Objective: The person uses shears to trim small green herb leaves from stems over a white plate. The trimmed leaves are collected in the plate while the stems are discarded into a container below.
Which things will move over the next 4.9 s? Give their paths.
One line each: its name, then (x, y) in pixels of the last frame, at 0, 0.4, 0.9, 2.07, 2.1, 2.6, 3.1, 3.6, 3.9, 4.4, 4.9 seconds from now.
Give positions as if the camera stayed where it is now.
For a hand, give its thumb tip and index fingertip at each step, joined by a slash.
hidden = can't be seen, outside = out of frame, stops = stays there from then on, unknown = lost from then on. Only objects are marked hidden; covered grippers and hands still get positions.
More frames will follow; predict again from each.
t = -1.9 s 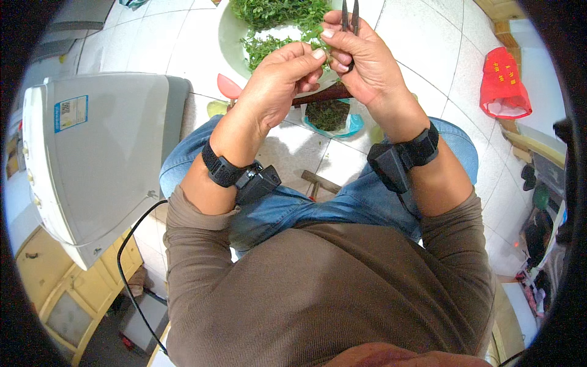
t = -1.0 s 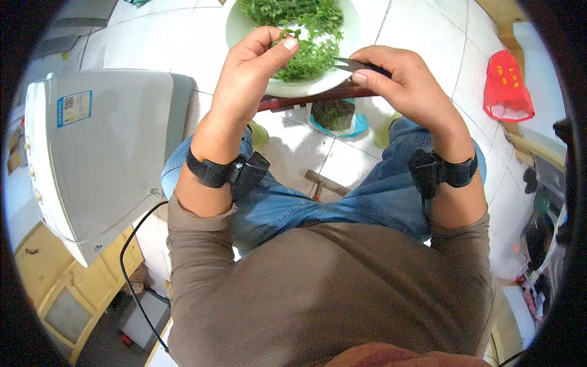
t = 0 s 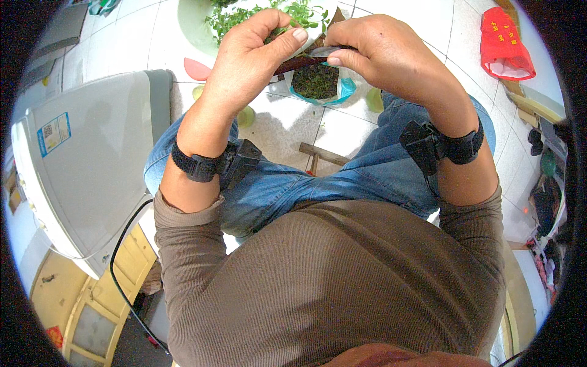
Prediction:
black metal shears: (332, 51) (336, 53) (348, 19) (347, 22) (347, 22) (364, 4) outside outside outside outside outside
small green herb sprig: (298, 18) (301, 19) (294, 15) (302, 24) (302, 24) (292, 17) outside hidden hidden hidden hidden
left hand: (303, 36)/(300, 36) (304, 37)/(301, 39) (287, 35)/(280, 26) (290, 44)/(289, 33) (290, 44)/(289, 33) (286, 32)/(280, 27) outside outside (249, 13)/(248, 7) (255, 24)/(249, 21) (197, 16)/(205, 14)
right hand: (331, 57)/(337, 47) (338, 57)/(342, 46) (352, 30)/(342, 27) (347, 29)/(345, 28) (347, 29)/(344, 27) (355, 10)/(360, 6) outside outside outside outside (283, 7)/outside

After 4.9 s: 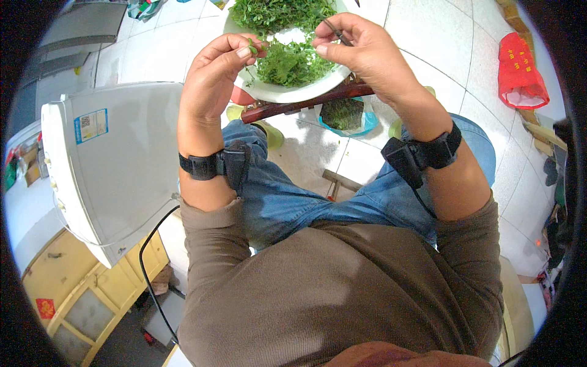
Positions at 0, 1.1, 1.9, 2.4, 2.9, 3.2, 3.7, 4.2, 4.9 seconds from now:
black metal shears: (340, 36) (333, 30) (328, 36) (337, 27) (331, 34) (329, 38) (335, 39) (330, 39) (325, 38)
long leafy herb sprig: (257, 49) (302, 45) (305, 52) (313, 50) (302, 48) (301, 53) (292, 57) (275, 60) (306, 77)
left hand: (244, 50)/(249, 49) (270, 52)/(267, 45) (248, 40)/(255, 44) (327, 116)/(329, 112) (296, 65)/(294, 56) (292, 62)/(292, 55) (270, 61)/(267, 56) (244, 55)/(253, 56) (283, 86)/(282, 84)
right hand: (316, 49)/(316, 36) (314, 37)/(310, 25) (314, 48)/(304, 34) (321, 40)/(312, 27) (311, 44)/(305, 32) (309, 51)/(305, 39) (310, 55)/(309, 43) (306, 56)/(305, 45) (304, 48)/(299, 49)

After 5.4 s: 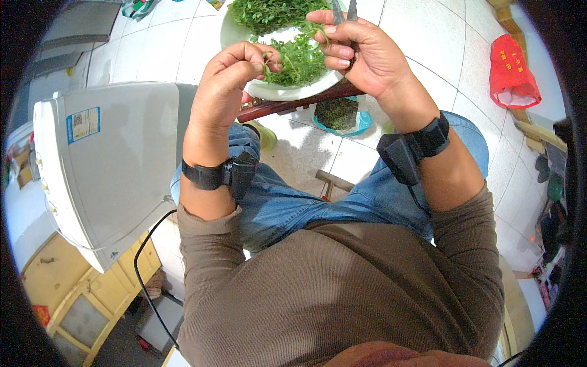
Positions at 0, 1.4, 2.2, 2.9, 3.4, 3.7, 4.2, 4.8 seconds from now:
black metal shears: (347, 18) (337, 33) (305, 58) (304, 54) (307, 60) (316, 54) (348, 22) (332, 33)
long leafy herb sprig: (292, 57) (286, 63) (284, 55) (291, 57) (290, 64) (280, 58) (280, 53) (289, 56)
left hand: (256, 67)/(261, 67) (276, 51)/(283, 54) (266, 41)/(266, 39) (284, 47)/(279, 35) (285, 47)/(287, 44) (263, 37)/(269, 34) (263, 39)/(272, 36) (280, 43)/(283, 39)
right hand: (331, 32)/(316, 19) (305, 37)/(304, 33) (303, 64)/(301, 62) (302, 60)/(301, 60) (299, 70)/(302, 63) (306, 61)/(306, 50) (325, 29)/(315, 19) (303, 45)/(301, 41)

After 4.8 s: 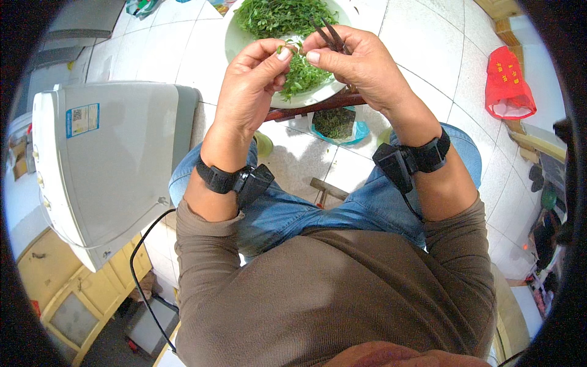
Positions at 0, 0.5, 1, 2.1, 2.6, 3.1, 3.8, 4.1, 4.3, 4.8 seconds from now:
black metal shears: (337, 44) (339, 45) (333, 48) (350, 39) (339, 47) (338, 62) (340, 102) (350, 93) (353, 73) (348, 61)
long leafy herb sprig: (293, 64) (298, 65) (299, 70) (307, 62) (312, 63) (297, 73) (283, 69) (287, 69) (300, 73) (310, 76)
left hand: (285, 51)/(289, 47) (290, 54)/(289, 49) (293, 51)/(298, 53) (293, 51)/(301, 54) (316, 64)/(316, 66) (296, 49)/(299, 54) (276, 44)/(284, 48) (276, 48)/(287, 48) (288, 50)/(298, 51) (305, 60)/(314, 56)
right hand: (308, 55)/(306, 50) (314, 53)/(317, 49) (312, 57)/(313, 54) (338, 35)/(331, 38) (321, 47)/(317, 49) (318, 74)/(316, 74) (338, 109)/(338, 103) (340, 103)/(339, 98) (322, 84)/(319, 80) (320, 75)/(323, 76)

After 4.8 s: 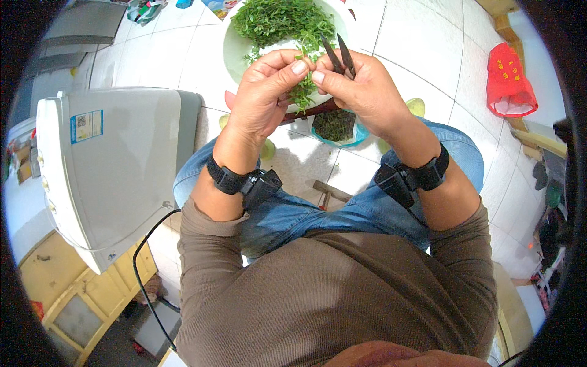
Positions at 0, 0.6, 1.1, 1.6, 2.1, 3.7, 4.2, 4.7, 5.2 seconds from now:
black metal shears: (343, 64) (347, 49) (329, 40) outside (314, 6) (340, 49) stops
long leafy herb sprig: (305, 81) (315, 79) (310, 73) (297, 76) (267, 69) (318, 74) stops
left hand: (300, 65)/(308, 61) (319, 77)/(321, 80) (311, 73)/(312, 72) (295, 60)/(303, 63) (252, 46)/(276, 50) (300, 66)/(299, 59) (306, 62)/(306, 58) (306, 60)/(304, 61) (298, 64)/(295, 64)
right hand: (315, 79)/(319, 80) (318, 59)/(317, 61) (304, 52)/(306, 53) outside (294, 15)/(287, 8) (326, 63)/(318, 62) (323, 56)/(319, 56) (317, 65)/(314, 61) (323, 59)/(316, 58)

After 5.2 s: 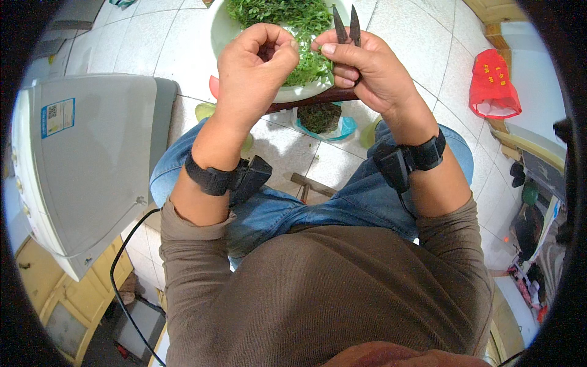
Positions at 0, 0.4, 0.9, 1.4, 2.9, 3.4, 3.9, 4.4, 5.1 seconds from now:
black metal shears: (349, 37) (362, 28) (358, 29) (358, 32) (383, 21) (404, 22) (408, 20) (401, 19) (370, 30)
long leafy herb sprig: (319, 59) (334, 51) (323, 57) (321, 54) (350, 33) (361, 22) (359, 23) (354, 35) (330, 48)
left hand: (299, 51)/(296, 50) (330, 126)/(330, 123) (317, 74)/(307, 62) (310, 67)/(308, 57) (291, 68)/(294, 28) (292, 49)/(308, 41) (272, 35)/(295, 32) (289, 60)/(300, 39) (286, 47)/(294, 43)
right hand: (327, 48)/(319, 46) (346, 32)/(332, 27) (345, 37)/(333, 30) (339, 36)/(330, 34) (384, 21)/(371, 18) (403, 17)/(393, 11) (405, 15)/(398, 11) (396, 15)/(386, 12) (363, 23)/(353, 21)

